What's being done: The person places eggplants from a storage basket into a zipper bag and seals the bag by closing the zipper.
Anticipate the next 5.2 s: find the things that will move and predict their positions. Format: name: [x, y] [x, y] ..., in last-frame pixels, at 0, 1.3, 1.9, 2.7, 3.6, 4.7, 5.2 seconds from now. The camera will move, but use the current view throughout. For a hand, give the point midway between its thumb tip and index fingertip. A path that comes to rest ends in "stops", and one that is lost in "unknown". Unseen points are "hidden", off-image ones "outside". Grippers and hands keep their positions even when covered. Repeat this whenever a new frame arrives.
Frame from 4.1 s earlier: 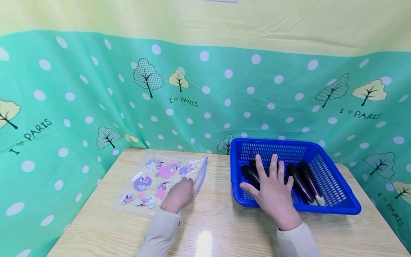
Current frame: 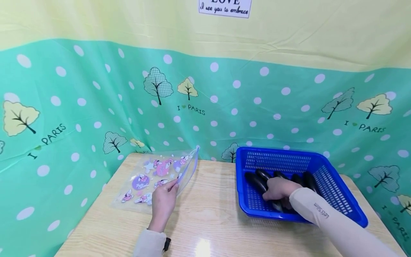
clear zipper bag with cartoon prints: [157, 181] [157, 181] [157, 181] [153, 183] [152, 186] stops
dark purple eggplant: [260, 186] [257, 166] [262, 158] [225, 180] [191, 193] [184, 183] [180, 180]
left hand: [174, 184] [175, 184] [176, 184] [170, 191] [170, 193] [174, 193] [175, 193]
right hand: [268, 199] [257, 165] [267, 157] [230, 182] [191, 194] [187, 185] [185, 181]

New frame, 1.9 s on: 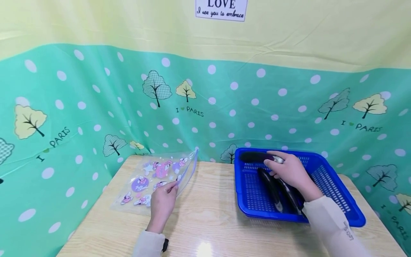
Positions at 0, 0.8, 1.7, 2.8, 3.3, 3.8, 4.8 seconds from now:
clear zipper bag with cartoon prints: [156, 182] [152, 184] [151, 187] stops
dark purple eggplant: [259, 158] [223, 180] [189, 194] [183, 184] [179, 181] [180, 180] [177, 178]
left hand: [175, 185] [170, 192] [169, 194] [173, 194] stops
right hand: [265, 158] [228, 183] [190, 195] [186, 186] [184, 182] stops

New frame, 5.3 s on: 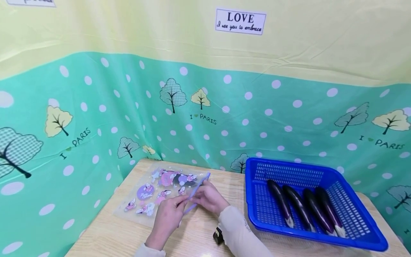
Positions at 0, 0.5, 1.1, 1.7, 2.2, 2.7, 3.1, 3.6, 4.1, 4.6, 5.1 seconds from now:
dark purple eggplant: [281, 201] [281, 201] [281, 201] [281, 201] [281, 201] [279, 200] [272, 196] [274, 188] [271, 180] [267, 177] [269, 176]
right hand: [193, 188] [193, 193] [204, 185] [249, 170] [274, 194] [281, 209] [277, 207] [277, 193] [273, 178] stops

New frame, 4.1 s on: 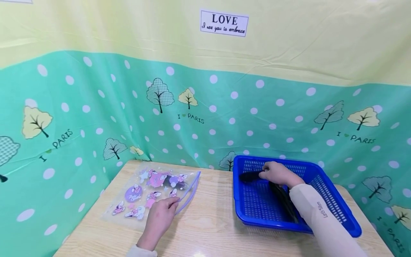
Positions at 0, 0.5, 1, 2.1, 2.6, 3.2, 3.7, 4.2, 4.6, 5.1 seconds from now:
dark purple eggplant: [257, 176] [253, 173] [255, 173] [253, 161] [246, 159] [232, 169] [214, 187] [197, 203] [190, 202] [185, 199]
right hand: [259, 174] [257, 173] [260, 174] [259, 161] [252, 161] [239, 171] [221, 188] [202, 204] [194, 204] [186, 203]

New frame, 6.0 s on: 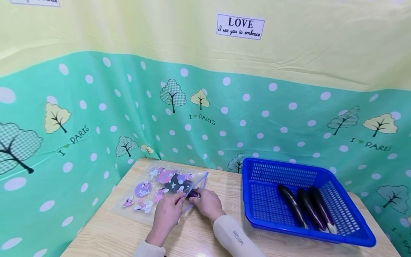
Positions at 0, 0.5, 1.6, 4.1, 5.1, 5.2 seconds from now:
dark purple eggplant: [182, 188] [177, 186] [177, 180] stops
dark purple eggplant: [293, 205] [293, 205] [293, 205] [286, 198] [262, 177] [262, 177]
right hand: [190, 197] [191, 194] [194, 197] [288, 202] [262, 175] [262, 174]

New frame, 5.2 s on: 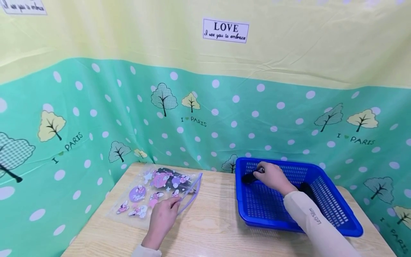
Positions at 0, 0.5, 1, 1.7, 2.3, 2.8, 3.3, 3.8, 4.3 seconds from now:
dark purple eggplant: [254, 176] [252, 177] [253, 177] [255, 167] [221, 190] [195, 206] [187, 204] [184, 196] [174, 195]
right hand: [254, 172] [256, 179] [255, 176] [257, 167] [225, 191] [198, 207] [189, 207] [187, 199] [180, 202]

